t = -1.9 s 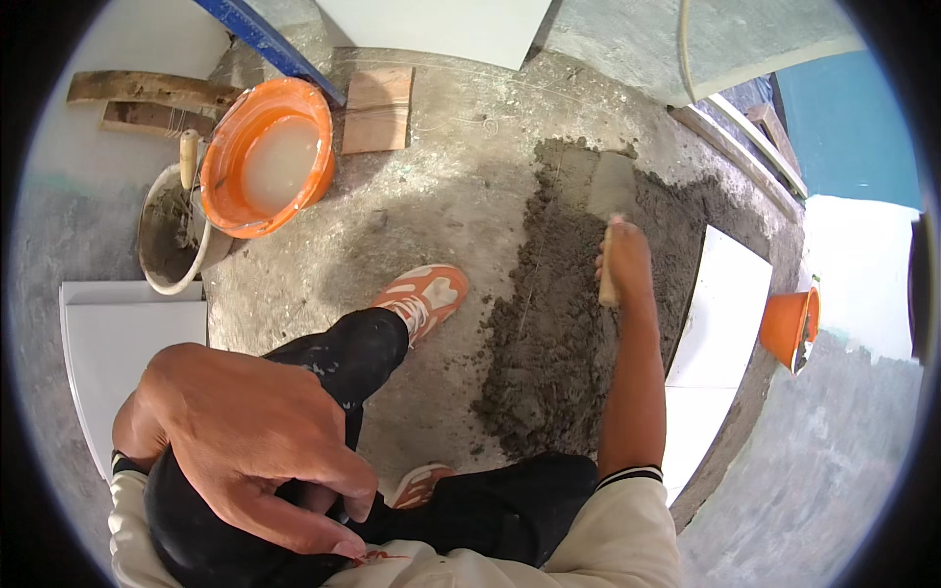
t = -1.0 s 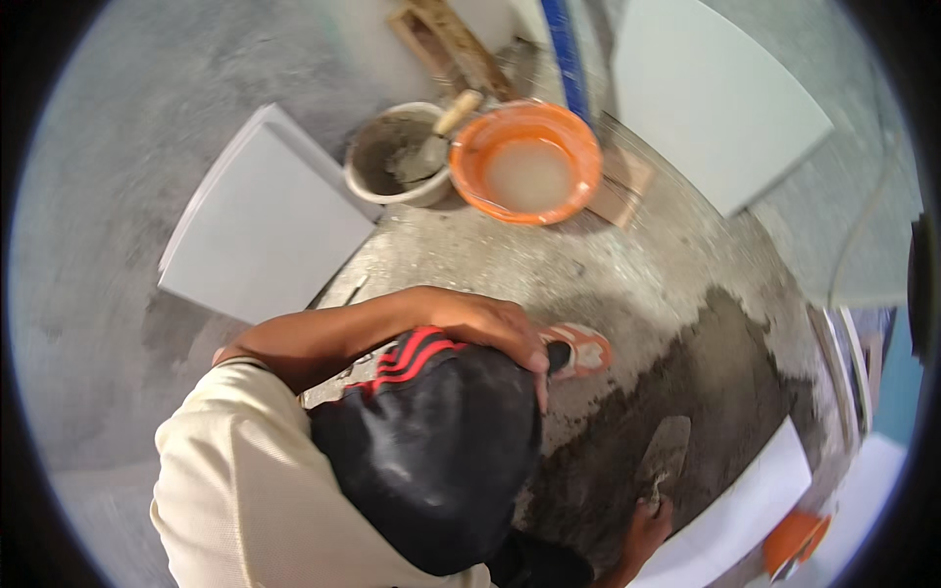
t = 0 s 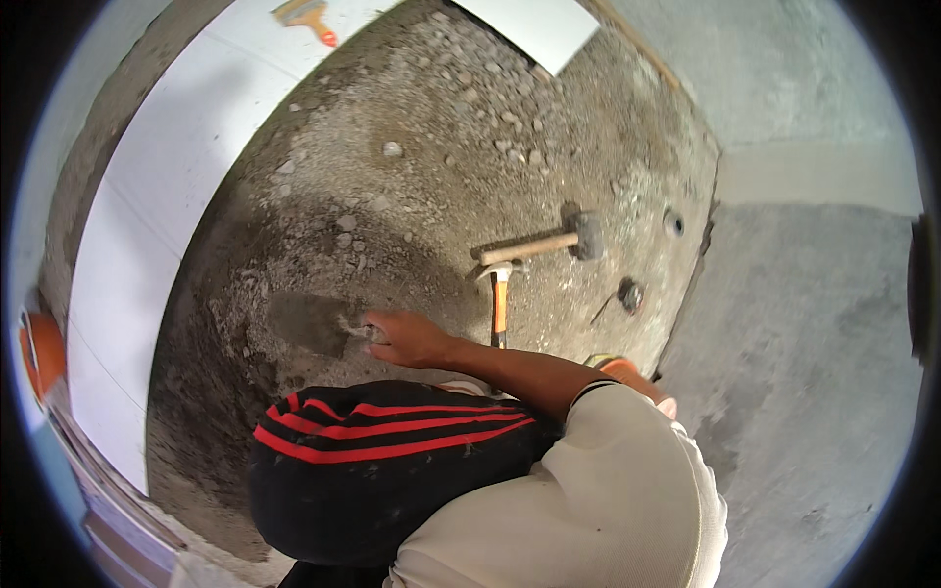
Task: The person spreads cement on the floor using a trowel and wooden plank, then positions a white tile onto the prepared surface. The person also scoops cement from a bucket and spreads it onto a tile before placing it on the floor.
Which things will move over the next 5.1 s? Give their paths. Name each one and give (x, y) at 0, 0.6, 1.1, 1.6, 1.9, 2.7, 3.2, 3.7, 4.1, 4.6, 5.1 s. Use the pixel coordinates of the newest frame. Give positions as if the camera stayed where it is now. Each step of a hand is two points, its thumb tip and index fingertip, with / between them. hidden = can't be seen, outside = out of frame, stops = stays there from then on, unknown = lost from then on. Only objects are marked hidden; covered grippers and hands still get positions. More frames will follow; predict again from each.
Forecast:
steel trowel with wooden handle: (338, 326) (393, 224) (375, 149) hidden hidden (364, 165) stops
large white square tile: (532, 26) (532, 26) (532, 26) (532, 26) (532, 26) (532, 26) (532, 26) (532, 26) (532, 26) (521, 4) outside
left hand: (237, 464)/(251, 456) (249, 473)/(259, 469) (277, 496)/(282, 488) (349, 547)/(348, 534) (350, 543)/(348, 528) outside outside (246, 553)/(254, 557) (238, 530)/(247, 552) (243, 536)/(253, 557) (209, 495)/(220, 514)
right hand: (370, 351)/(367, 325) (405, 262)/(414, 253) (363, 172)/(385, 150) (263, 372)/(250, 352) (260, 381)/(253, 364) (367, 462)/(364, 427) (377, 365)/(368, 341) (509, 49)/(489, 52) (517, 39)/(494, 44) (504, 26)/(499, 28) (523, 9)/(527, 9)

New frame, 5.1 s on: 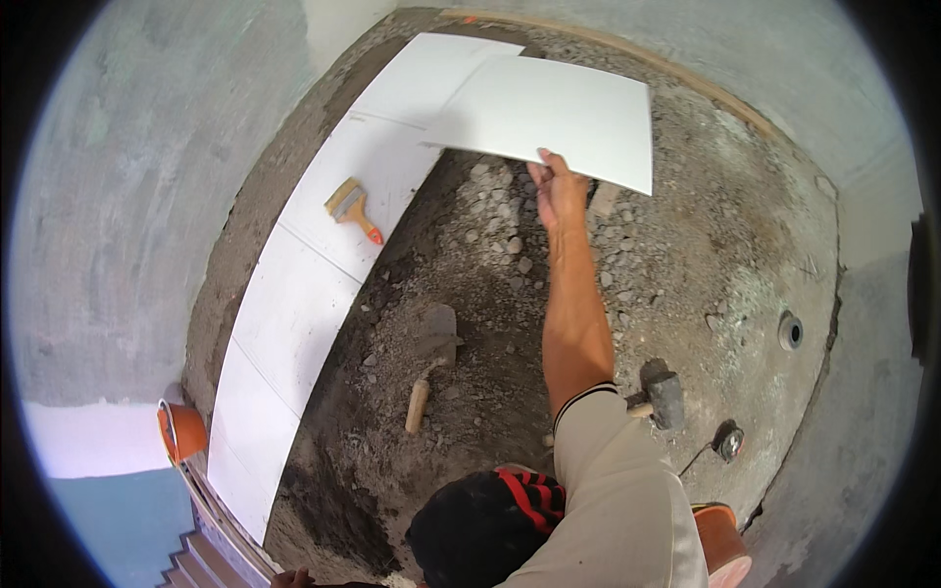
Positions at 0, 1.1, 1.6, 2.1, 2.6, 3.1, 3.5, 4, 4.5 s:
large white square tile: (547, 118) (877, 451) (819, 463) (823, 455) (828, 478) hidden hidden hidden hidden
flat wooden screed plank: (604, 198) (604, 198) (604, 198) (604, 198) (604, 198) (611, 157) (615, 130) (232, 250) (238, 531)
left hand: (301, 569)/(307, 579) (319, 464)/(317, 476) (317, 451)/(306, 470) (316, 469)/(308, 483) (315, 499)/(309, 512) (295, 583)/(299, 587) outside outside/(290, 583) (238, 567)/(237, 547)

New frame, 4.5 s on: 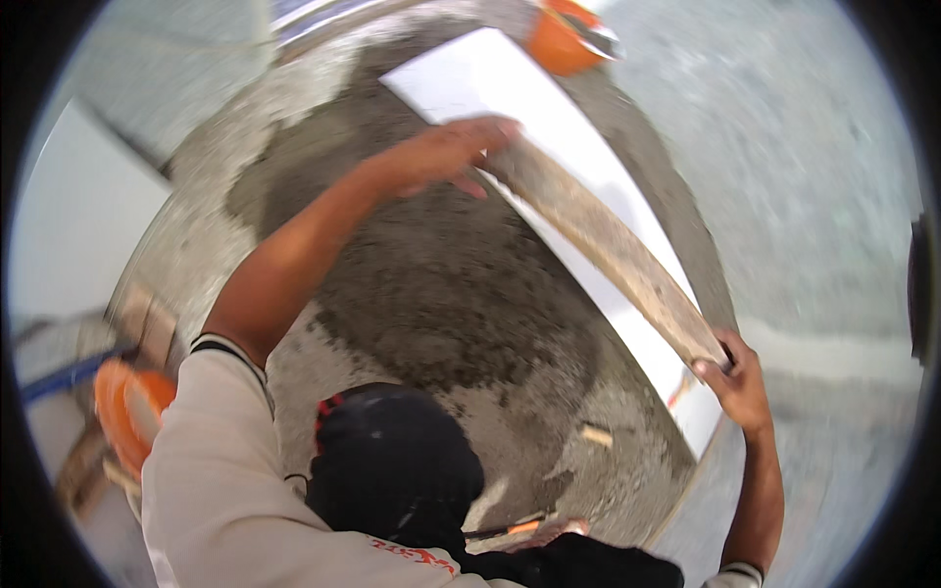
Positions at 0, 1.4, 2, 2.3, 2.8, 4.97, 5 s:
flat wooden screed plank: (610, 243) (315, 107) (317, 117) (329, 122) (319, 114) (360, 162) (362, 162)
left hand: (510, 130)/(516, 128) (240, 185)/(221, 177) (247, 189)/(234, 181) (251, 207)/(241, 197) (243, 187)/(225, 182) (279, 221)/(270, 218) (281, 227)/(273, 222)
right hand: (695, 366)/(706, 338) (398, 65)/(387, 52) (412, 69)/(400, 56) (420, 70)/(408, 57) (402, 67)/(391, 52) (449, 98)/(434, 84) (455, 104)/(439, 89)

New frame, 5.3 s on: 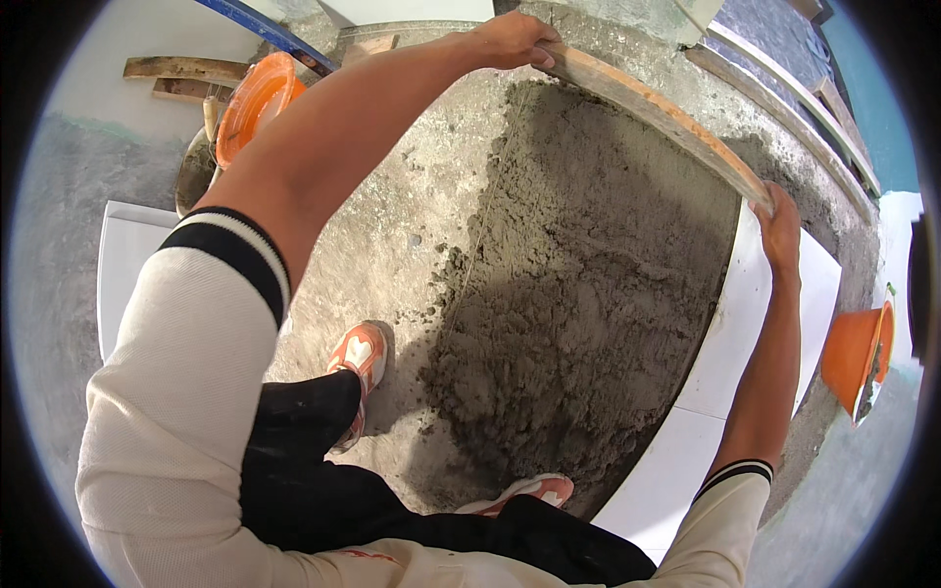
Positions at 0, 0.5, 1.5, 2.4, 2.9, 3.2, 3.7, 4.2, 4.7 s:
flat wooden screed plank: (666, 118) (677, 128) (656, 128) (652, 136) (649, 151) (635, 201) (645, 140) (640, 181) (632, 216)
left hand: (551, 63)/(552, 41) (552, 52)/(544, 55) (538, 86)/(537, 63) (531, 101)/(527, 81) (527, 118)/(531, 98) (509, 180)/(516, 164) (525, 106)/(524, 82) (512, 149)/(515, 127) (506, 189)/(510, 160)
right hand: (757, 202)/(769, 182) (761, 206)/(773, 184) (756, 200)/(765, 176) (753, 202)/(762, 179) (752, 217)/(761, 192) (746, 257)/(754, 232) (752, 203)/(757, 181) (751, 244)/(760, 220) (737, 277)/(742, 256)

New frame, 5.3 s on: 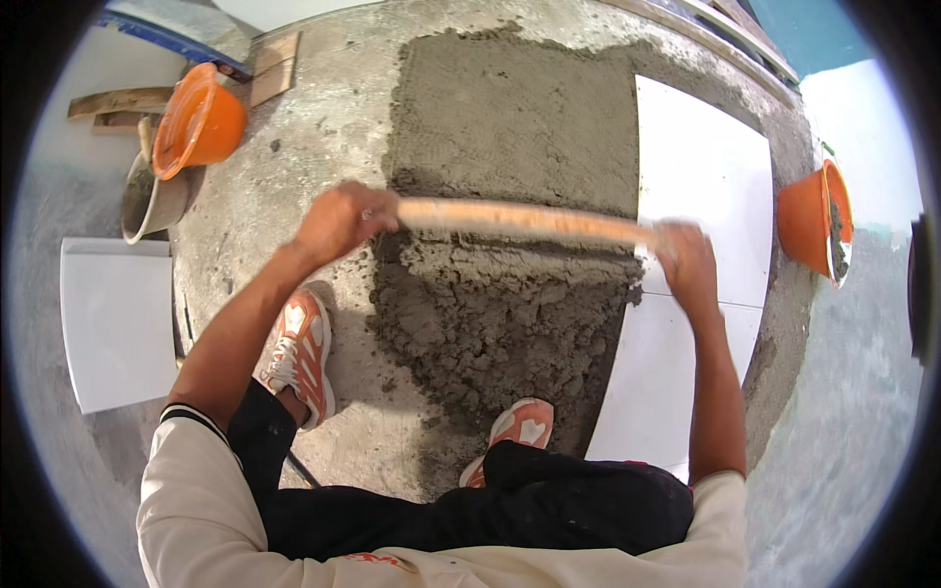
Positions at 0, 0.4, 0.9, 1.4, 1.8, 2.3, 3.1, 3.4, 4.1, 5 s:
flat wooden screed plank: (525, 220) (524, 94) (531, 136) (531, 188) (524, 210) (514, 289) (525, 207) (519, 283) (525, 231) (528, 199)
left hand: (388, 222)/(393, 201) (403, 96)/(399, 76) (406, 137)/(409, 120) (394, 188)/(398, 165) (390, 207)/(396, 185) (382, 283)/(387, 263) (393, 204)/(397, 181) (387, 273)/(391, 254) (390, 233)/(393, 212) (398, 198)/(404, 186)
right hand: (658, 249)/(662, 228) (645, 131)/(649, 108) (656, 175)/(659, 150) (658, 227)/(661, 205) (650, 243)/(653, 220) (638, 315)/(644, 295) (650, 240)/(654, 217) (647, 294)/(651, 275) (657, 265)/(657, 244) (655, 236)/(658, 214)

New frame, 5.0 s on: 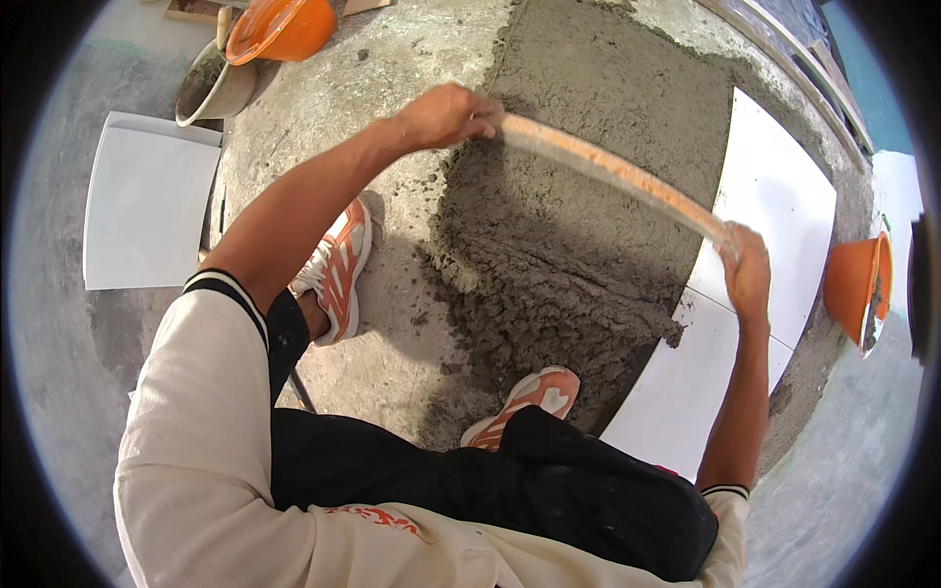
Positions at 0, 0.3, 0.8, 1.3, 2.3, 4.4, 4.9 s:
flat wooden screed plank: (617, 171) (585, 253) (621, 158) (590, 246) (526, 138) (267, 34) (267, 34)
left hand: (490, 132)/(497, 123) (455, 218)/(464, 202) (487, 113)/(493, 92) (457, 204)/(466, 184) (324, 74)/(323, 35) unknown
right hand: (723, 247)/(730, 227) (702, 309)/(709, 288) (722, 229)/(732, 208) (695, 309)/(704, 291) (685, 201)/(683, 167) (296, 431)/(291, 424) (414, 487)/(408, 477)

